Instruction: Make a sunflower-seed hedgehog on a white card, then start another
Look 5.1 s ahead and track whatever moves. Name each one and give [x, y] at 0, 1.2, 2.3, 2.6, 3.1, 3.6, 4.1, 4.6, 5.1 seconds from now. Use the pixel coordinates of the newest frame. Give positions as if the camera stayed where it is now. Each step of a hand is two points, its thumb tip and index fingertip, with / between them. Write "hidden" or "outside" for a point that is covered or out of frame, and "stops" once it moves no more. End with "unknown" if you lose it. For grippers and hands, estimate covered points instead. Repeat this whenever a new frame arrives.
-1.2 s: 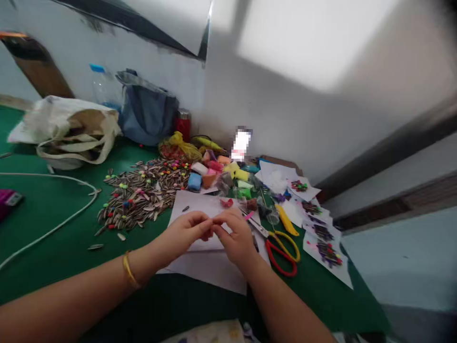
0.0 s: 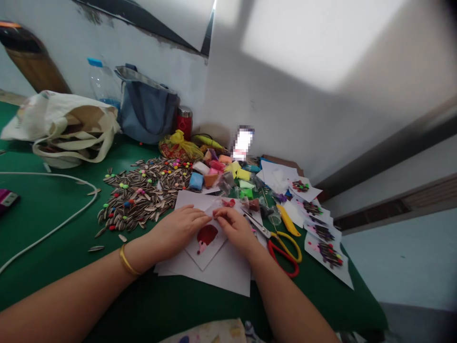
small brown clay piece: [215, 217] [212, 222] [217, 216] [217, 220] [213, 217] [212, 222] [207, 225] [214, 225] [214, 225]
left hand: [199, 227]/[213, 221] [209, 230]/[210, 223] [204, 226]/[211, 217] [205, 227]/[211, 218] [204, 228]/[210, 222] [204, 227]/[207, 225] [203, 228]/[206, 226] stops
right hand: [220, 218]/[215, 218] [216, 224]/[213, 220] [223, 219]/[216, 212] [226, 227]/[217, 220] [225, 226]/[213, 214] [226, 225]/[214, 214] [222, 230]/[208, 221] [230, 225]/[217, 214] [225, 219]/[216, 210]

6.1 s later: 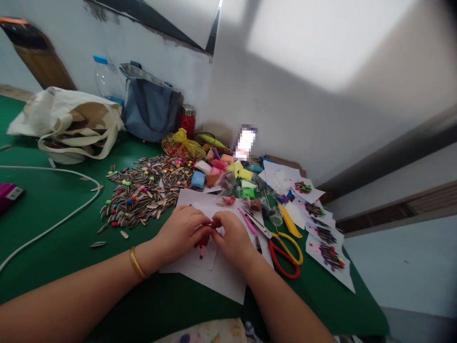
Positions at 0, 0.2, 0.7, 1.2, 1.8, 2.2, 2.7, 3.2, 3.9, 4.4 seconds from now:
left hand: [209, 228]/[210, 226] [209, 223]/[208, 227] [210, 223]/[208, 230] [211, 224]/[210, 232] [203, 221]/[202, 226] [204, 224]/[203, 227] [204, 225]/[203, 231] stops
right hand: [213, 228]/[212, 223] [213, 226]/[210, 223] [213, 227]/[209, 224] [216, 226]/[210, 224] [219, 223]/[215, 225] [217, 233]/[214, 232] [214, 235]/[213, 236] [216, 234]/[213, 235] [215, 235]/[211, 235] [216, 235]/[217, 237]

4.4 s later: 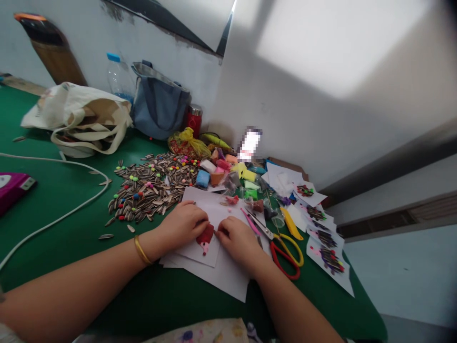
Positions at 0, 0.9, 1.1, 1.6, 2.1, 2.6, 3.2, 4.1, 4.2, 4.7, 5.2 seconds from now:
pink plastic sculpting tool: [253, 225] [253, 225] [253, 225] [253, 225] [253, 225] [253, 225] [248, 219] [233, 229] [233, 232] [232, 230] [226, 228]
right hand: [219, 233]/[220, 235] [223, 241]/[213, 233] [226, 239]/[215, 231] [224, 240]/[212, 232] [226, 239]/[214, 232] [218, 234]/[215, 232] [250, 223]/[252, 225] [231, 230]/[223, 229] [231, 235]/[222, 233] [233, 238]/[224, 231] [228, 228]/[223, 227]

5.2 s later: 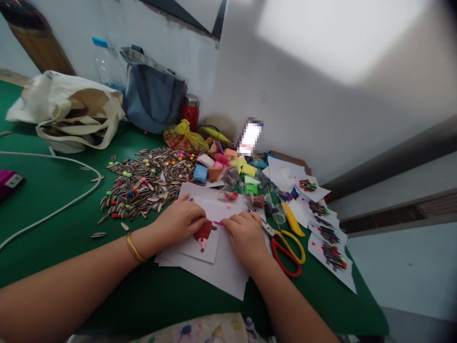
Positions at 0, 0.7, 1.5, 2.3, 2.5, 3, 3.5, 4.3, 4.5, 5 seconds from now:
pink plastic sculpting tool: [224, 225] [222, 228] [222, 233] [220, 230] [219, 231] [220, 230] [220, 227] [231, 221] [230, 222] [222, 238]
left hand: [205, 221]/[205, 224] [205, 221]/[205, 224] [204, 221]/[205, 225] [209, 236]/[213, 239] [210, 235]/[208, 242] [208, 232]/[209, 235] [209, 234]/[211, 236] [208, 230]/[214, 231] [207, 226]/[211, 228] [205, 213]/[205, 214]
right hand: [226, 225]/[221, 224] [225, 226]/[220, 227] [224, 230]/[222, 235] [223, 230]/[222, 233] [222, 230]/[222, 234] [223, 229]/[223, 233] [223, 228]/[223, 232] [232, 221]/[230, 224] [230, 224]/[228, 224] [225, 238]/[212, 226]

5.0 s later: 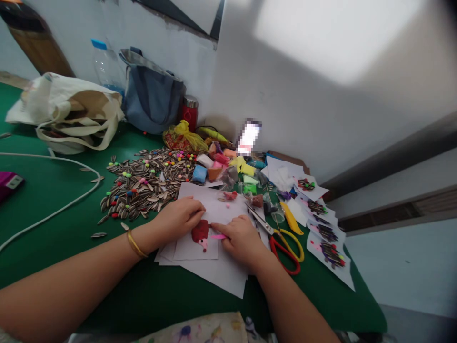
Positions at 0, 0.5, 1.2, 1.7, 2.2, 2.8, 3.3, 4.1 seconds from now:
small brown clay piece: hidden hidden [208, 211] [215, 223] [220, 221] [222, 220] [215, 220] [214, 218]
pink plastic sculpting tool: [221, 237] [221, 236] [230, 221] hidden hidden hidden [226, 217] [226, 217]
left hand: [204, 213]/[204, 214] [204, 214]/[206, 215] [206, 213]/[210, 212] [217, 227]/[214, 230] [211, 214]/[219, 212] [199, 219]/[213, 213] stops
right hand: [225, 237]/[211, 225] [224, 236]/[210, 223] [228, 224]/[231, 219] [209, 231]/[211, 223] [224, 222]/[220, 220] [225, 221]/[222, 220] [222, 228]/[213, 221] [223, 229]/[213, 220]

